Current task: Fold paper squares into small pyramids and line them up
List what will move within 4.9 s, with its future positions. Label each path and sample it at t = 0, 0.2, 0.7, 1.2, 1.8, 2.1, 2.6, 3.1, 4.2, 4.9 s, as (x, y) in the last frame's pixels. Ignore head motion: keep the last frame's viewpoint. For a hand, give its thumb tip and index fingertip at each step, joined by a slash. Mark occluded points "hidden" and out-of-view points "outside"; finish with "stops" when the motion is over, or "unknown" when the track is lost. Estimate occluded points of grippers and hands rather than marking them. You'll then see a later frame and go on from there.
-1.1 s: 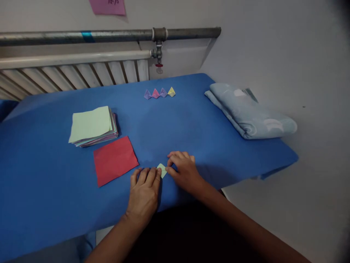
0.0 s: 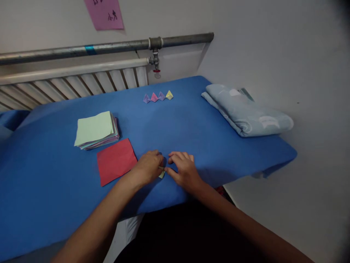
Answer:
small light green origami paper: (162, 173) (162, 174) (158, 181) (163, 156) (165, 156) (165, 159) (167, 173) (167, 173) (166, 170) (166, 170)
left hand: (160, 167)/(162, 168) (159, 168)/(164, 166) (153, 177)/(159, 176) (164, 154)/(157, 154) (165, 156)/(162, 154) (164, 159)/(164, 160) (164, 176)/(167, 177) (164, 176)/(166, 175) (162, 170)/(161, 175) (162, 173)/(165, 171)
right hand: (166, 167)/(169, 165) (166, 167)/(168, 165) (167, 167)/(167, 166) (166, 161)/(165, 157) (166, 156)/(164, 159) (168, 158)/(166, 161) (172, 174)/(167, 172) (172, 175)/(169, 175) (169, 168)/(171, 172) (170, 166)/(171, 170)

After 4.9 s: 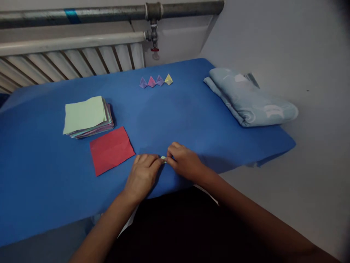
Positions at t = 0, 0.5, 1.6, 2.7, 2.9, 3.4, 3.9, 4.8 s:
small light green origami paper: (164, 159) (164, 160) (163, 160) (163, 158) (164, 158) (164, 155) (164, 156) (165, 151)
left hand: (160, 163)/(163, 160) (154, 170)/(165, 162) (157, 169)/(160, 163) (163, 155)/(163, 156) (162, 154)/(164, 155) (162, 154)/(163, 156) (156, 153)/(158, 156) (162, 156)/(156, 152)
right hand: (168, 156)/(169, 159) (170, 157)/(171, 160) (170, 158)/(170, 159) (165, 155)/(162, 155) (166, 154)/(163, 155) (167, 154)/(165, 157) (171, 153)/(169, 156) (177, 154)/(174, 158)

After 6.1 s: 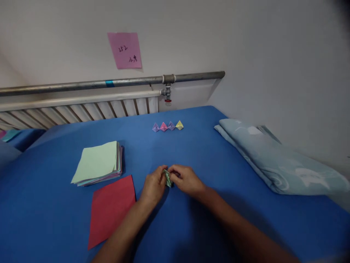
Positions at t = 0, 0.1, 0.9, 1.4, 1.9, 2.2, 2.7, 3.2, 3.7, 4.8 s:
small light green origami paper: (168, 178) (169, 179) (167, 180) (167, 181) (164, 172) (166, 175) (165, 179) (166, 178) (167, 184) (164, 182)
left hand: (164, 173)/(169, 167) (164, 174)/(169, 167) (164, 175)/(166, 173) (163, 177)/(161, 179) (162, 169)/(160, 170) (163, 174)/(163, 170) (161, 174)/(163, 174) (161, 173)/(163, 173) (162, 175)/(165, 175) (158, 177)/(160, 174)
right hand: (170, 174)/(167, 177) (170, 173)/(168, 177) (164, 173)/(165, 177) (169, 170)/(168, 170) (164, 176)/(164, 164) (168, 178)/(163, 165) (169, 177)/(164, 166) (170, 172)/(167, 175) (167, 175)/(165, 178) (169, 178)/(170, 180)

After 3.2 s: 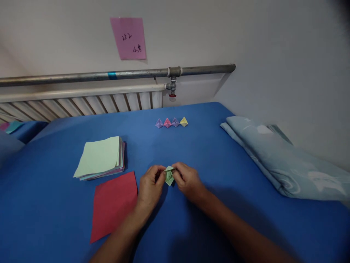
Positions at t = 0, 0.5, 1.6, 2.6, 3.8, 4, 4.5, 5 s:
left hand: (164, 171)/(166, 171) (166, 172)/(168, 173) (160, 174)/(163, 171) (165, 177)/(165, 177) (165, 173)/(166, 176) (164, 174)/(166, 174) (165, 177)/(166, 175) (154, 168)/(156, 165)
right hand: (174, 169)/(170, 173) (171, 173)/(168, 176) (172, 176)/(173, 178) (170, 177)/(169, 168) (170, 172)/(170, 176) (171, 173)/(169, 172) (171, 174)/(168, 167) (180, 173)/(179, 174)

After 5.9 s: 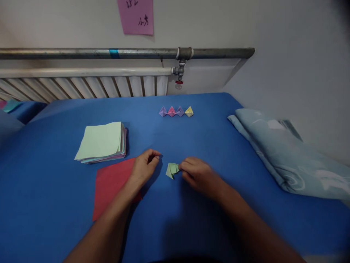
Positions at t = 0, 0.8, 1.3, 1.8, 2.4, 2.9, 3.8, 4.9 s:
small light green origami paper: (172, 170) (169, 171) (170, 172) (170, 172) (171, 172) (170, 172) (172, 170) (175, 156)
left hand: (159, 157)/(161, 156) (164, 165)/(166, 166) (166, 169)/(165, 172) (166, 168)/(166, 171) (167, 165)/(168, 169) (167, 171)/(167, 169) (160, 171)/(161, 171) (163, 168)/(163, 171)
right hand: (184, 170)/(180, 175) (177, 170)/(173, 162) (174, 167)/(171, 164) (174, 166)/(172, 166) (172, 165)/(173, 169) (175, 170)/(170, 163) (184, 171)/(184, 173) (182, 164)/(177, 167)

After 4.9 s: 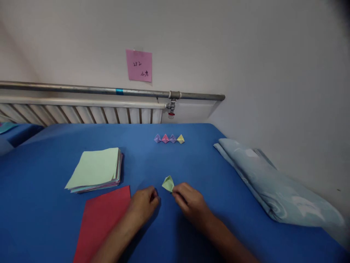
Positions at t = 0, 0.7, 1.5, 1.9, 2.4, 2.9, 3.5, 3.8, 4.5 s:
small light green origami paper: (168, 184) (147, 138) (148, 138) stops
left hand: (157, 197)/(156, 201) (160, 201)/(163, 202) (159, 201)/(163, 202) (159, 201)/(164, 203) (159, 201)/(164, 203) (158, 197)/(162, 201) (150, 141)/(148, 138) (151, 140)/(150, 138) (141, 139)/(143, 137)
right hand: (175, 192)/(171, 195) (149, 142)/(147, 142) (135, 148)/(137, 147) (134, 145)/(138, 144) (135, 145)/(139, 144) (145, 156)/(143, 158) (163, 165)/(161, 167) (161, 165)/(160, 167) (160, 165)/(158, 167)

